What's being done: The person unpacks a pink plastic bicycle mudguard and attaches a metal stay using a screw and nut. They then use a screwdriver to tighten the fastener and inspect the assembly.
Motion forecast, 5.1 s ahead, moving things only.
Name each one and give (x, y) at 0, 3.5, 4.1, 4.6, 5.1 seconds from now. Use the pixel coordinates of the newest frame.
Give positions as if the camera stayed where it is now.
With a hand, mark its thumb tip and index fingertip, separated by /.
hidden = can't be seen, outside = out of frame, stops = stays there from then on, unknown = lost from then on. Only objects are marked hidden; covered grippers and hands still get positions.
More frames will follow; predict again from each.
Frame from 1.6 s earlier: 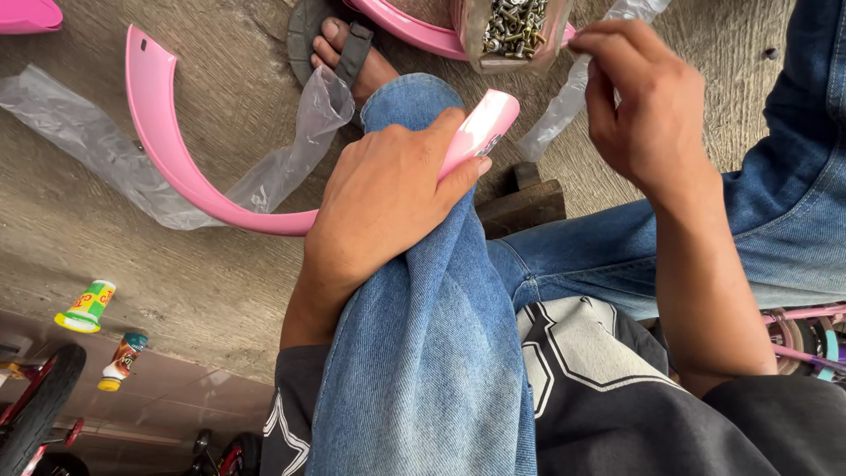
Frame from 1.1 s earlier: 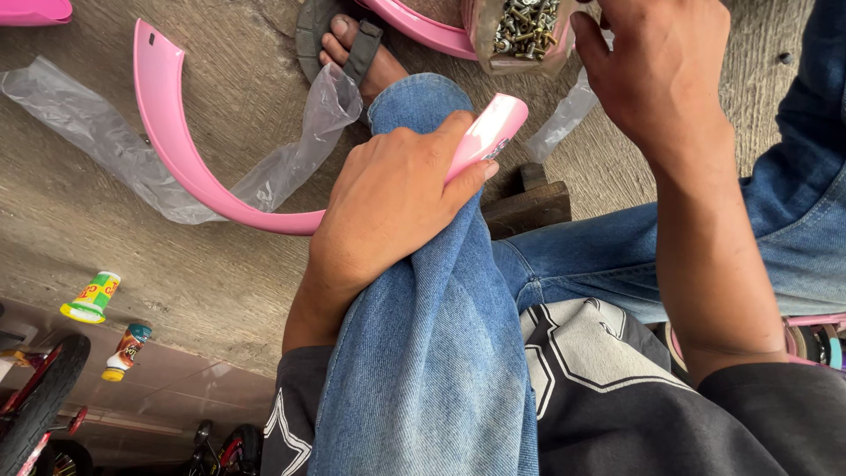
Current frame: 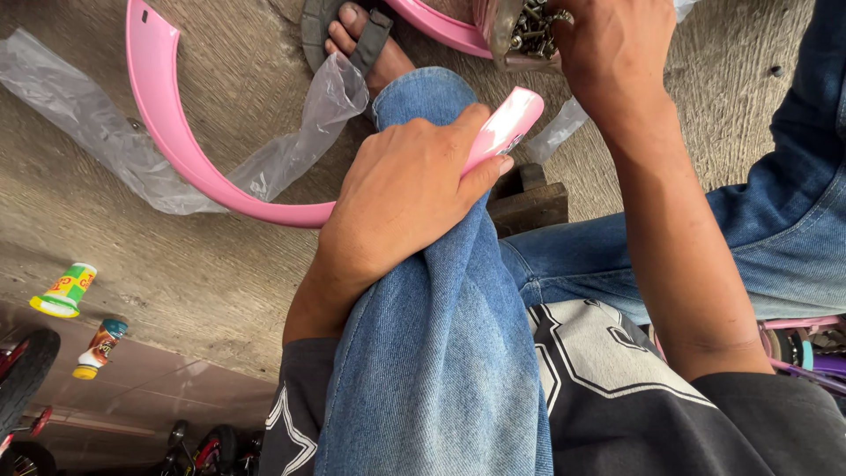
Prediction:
pink plastic mudguard: (251, 208) (254, 202) (256, 202) (243, 212) (282, 263)
left hand: (508, 162)/(473, 132) (501, 159)/(472, 123) (501, 159)/(470, 128) (504, 190)/(475, 126) (581, 325)/(550, 317)

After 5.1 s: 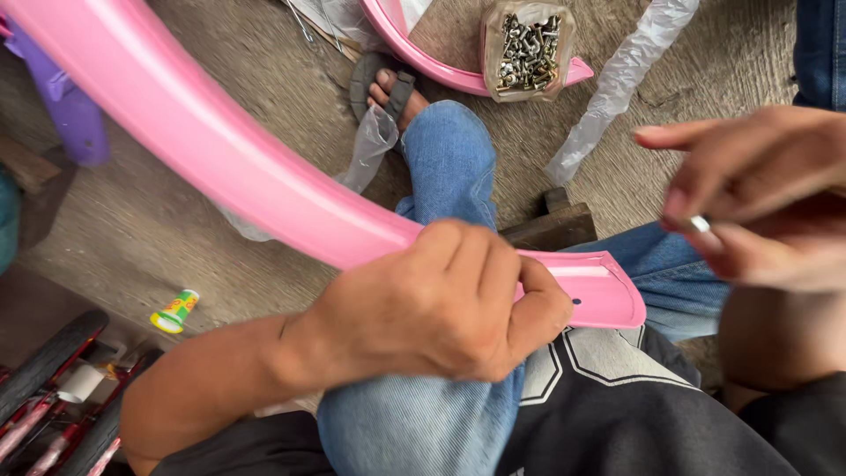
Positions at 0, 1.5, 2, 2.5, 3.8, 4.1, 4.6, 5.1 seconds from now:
pink plastic mudguard: (297, 212) (386, 199) (382, 196) (383, 198) (377, 196) (374, 196) stops
small metal nut: (698, 225) hidden hidden (586, 350) (576, 350) (573, 349) hidden hidden
left hand: (532, 273)/(501, 263) (584, 343)/(543, 318) (573, 338)/(536, 321) (578, 341)/(539, 323) (572, 338)/(534, 316) (572, 331)/(533, 313) (572, 327)/(535, 310) (568, 324)/(532, 310)
right hand: (688, 238)/(714, 221) (610, 372)/(598, 356) (619, 378)/(588, 361) (613, 382)/(598, 364) (644, 404)/(591, 342) (643, 404)/(590, 343) (647, 398)/(579, 336) (646, 397)/(580, 337)

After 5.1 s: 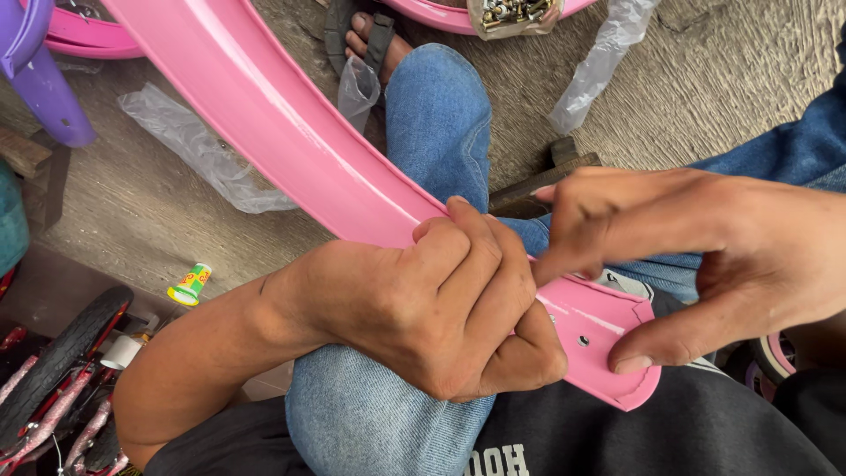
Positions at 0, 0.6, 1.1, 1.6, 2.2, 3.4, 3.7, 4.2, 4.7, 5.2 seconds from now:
pink plastic mudguard: (311, 156) (303, 155) (195, 168) (344, 88) (321, 100) (347, 137) (345, 130) (352, 180) (346, 197) (353, 203)
U-shaped metal wire stay: hidden hidden hidden hidden hidden (441, 29) (490, 57) (456, 114) (476, 90) (494, 100)
left hand: (543, 298)/(499, 285) (550, 300)/(498, 283) (513, 206)/(449, 186) (330, 79)/(383, 50) (307, 105)/(350, 5) (349, 133)/(410, 139) (350, 144)/(410, 106) (306, 85)/(438, 131) (341, 167)/(424, 65) (363, 136)/(442, 124)
right hand: (638, 374)/(564, 309) (630, 374)/(546, 301) (637, 114)/(615, 101) outside outside (502, 40)/(495, 12) (515, 38)/(485, 23) (551, 73)/(497, 59) (539, 53)/(499, 34) (573, 59)/(509, 37)

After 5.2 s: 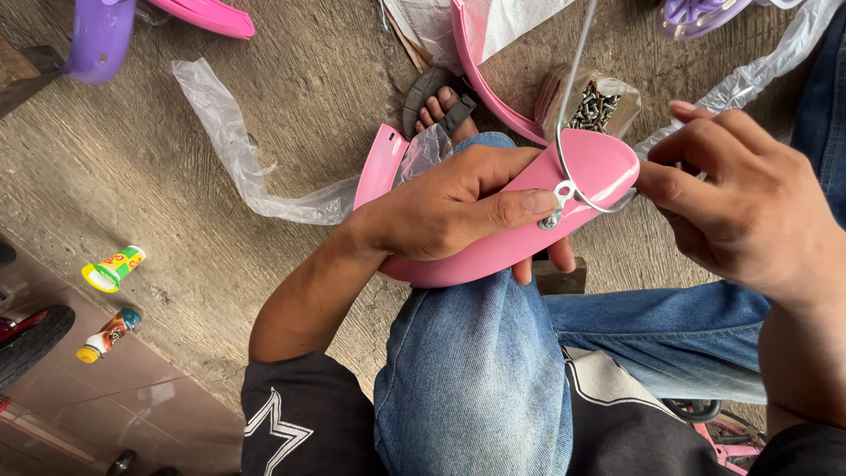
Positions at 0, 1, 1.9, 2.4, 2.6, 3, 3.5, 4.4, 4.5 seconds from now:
pink plastic mudguard: (489, 249) (489, 279) (548, 242) (537, 222) (554, 221) (547, 234) (542, 213) (539, 219) (537, 221)
U-shaped metal wire stay: (588, 202) (580, 272) (588, 278) (552, 232) (565, 252) (564, 245) (562, 232) stops
left hand: (548, 204)/(582, 212) (575, 261)/(549, 295) (598, 265)/(567, 287) (585, 251)/(571, 261) (579, 238)/(602, 233) (575, 212)/(607, 215) (569, 210)/(605, 202) (591, 258)/(609, 207) (588, 256)/(608, 201)
right hand: (655, 195)/(627, 167) (670, 254)/(647, 264) (687, 268)/(650, 262) (625, 250)/(613, 202) (612, 243)/(608, 214) (594, 235)/(602, 198) (596, 222)/(598, 210) (594, 227)/(598, 202) (595, 228)/(599, 199)

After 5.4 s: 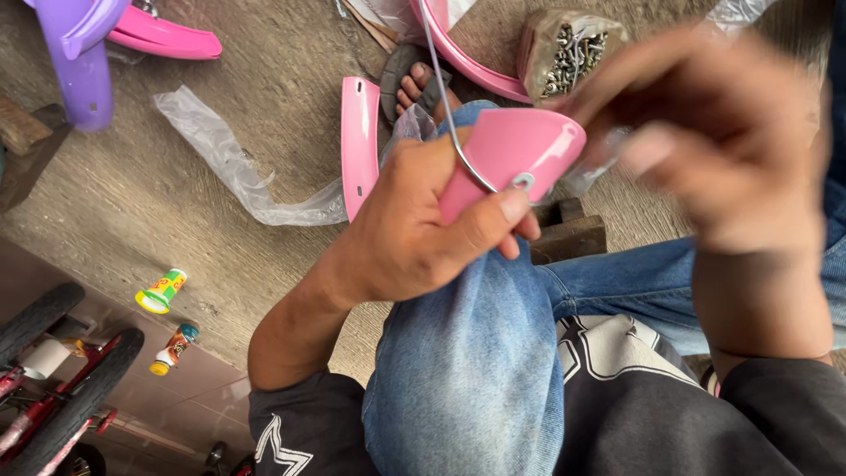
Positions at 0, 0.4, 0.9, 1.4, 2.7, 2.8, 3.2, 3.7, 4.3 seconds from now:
pink plastic mudguard: (482, 165) (478, 162) (440, 195) (449, 191) (486, 187) (487, 186) (486, 188) (492, 185) (492, 183)
U-shaped metal wire stay: (494, 190) (504, 191) (446, 226) (458, 224) (493, 216) (493, 217) (496, 218) (501, 216) (500, 213)
left hand: (518, 200)/(542, 163) (503, 185)/(522, 176) (452, 227)/(479, 201) (467, 225)/(490, 200) (507, 217)/(523, 193) (507, 218)/(522, 197) (505, 220)/(523, 193) (514, 217)/(532, 190) (514, 214)/(530, 193)
right hand: (627, 150)/(609, 113) (643, 112)/(653, 99) (607, 105)/(613, 87) (587, 113)/(592, 92) (540, 169)/(551, 105) (540, 170)/(550, 108) (550, 169)/(565, 110) (559, 164)/(574, 106) (542, 156)/(552, 95)

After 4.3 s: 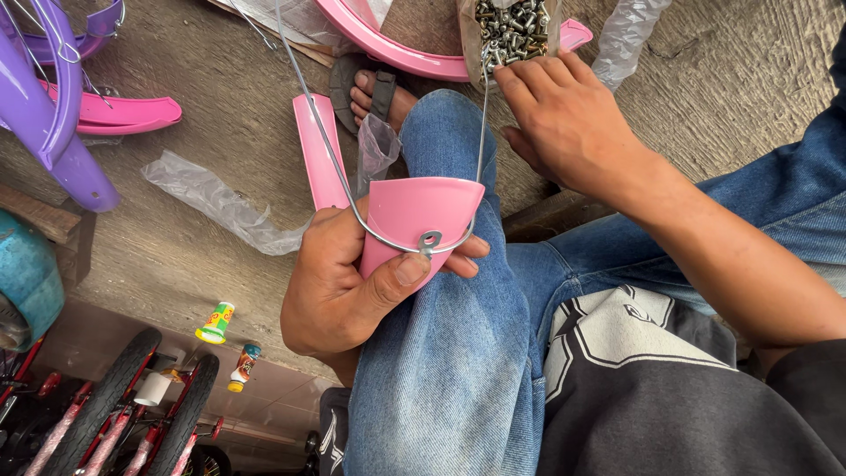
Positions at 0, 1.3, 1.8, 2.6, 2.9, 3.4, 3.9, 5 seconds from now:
pink plastic mudguard: (407, 222) (421, 215) (425, 212) (425, 209) (421, 207) (422, 206) (412, 208) (400, 215)
U-shaped metal wire stay: (423, 251) (441, 245) (443, 243) (449, 238) (442, 238) (441, 237) (430, 237) (422, 251)
small silver screw: hidden hidden hidden (516, 212) (452, 236) (448, 238) (441, 231) (425, 237)
left hand: (432, 253)/(456, 219) (439, 252)/(461, 208) (441, 247)/(465, 199) (448, 254)/(467, 192) (447, 255)/(461, 195) (454, 271)/(463, 201) (437, 251)/(452, 210) (424, 244)/(438, 217)
right hand: (511, 135)/(502, 69) (524, 37)/(515, 42) (523, 35)/(512, 37) (539, 216)/(530, 213) (478, 246)/(454, 238) (465, 260)/(465, 234) (480, 254)/(457, 227) (561, 125)/(566, 55)

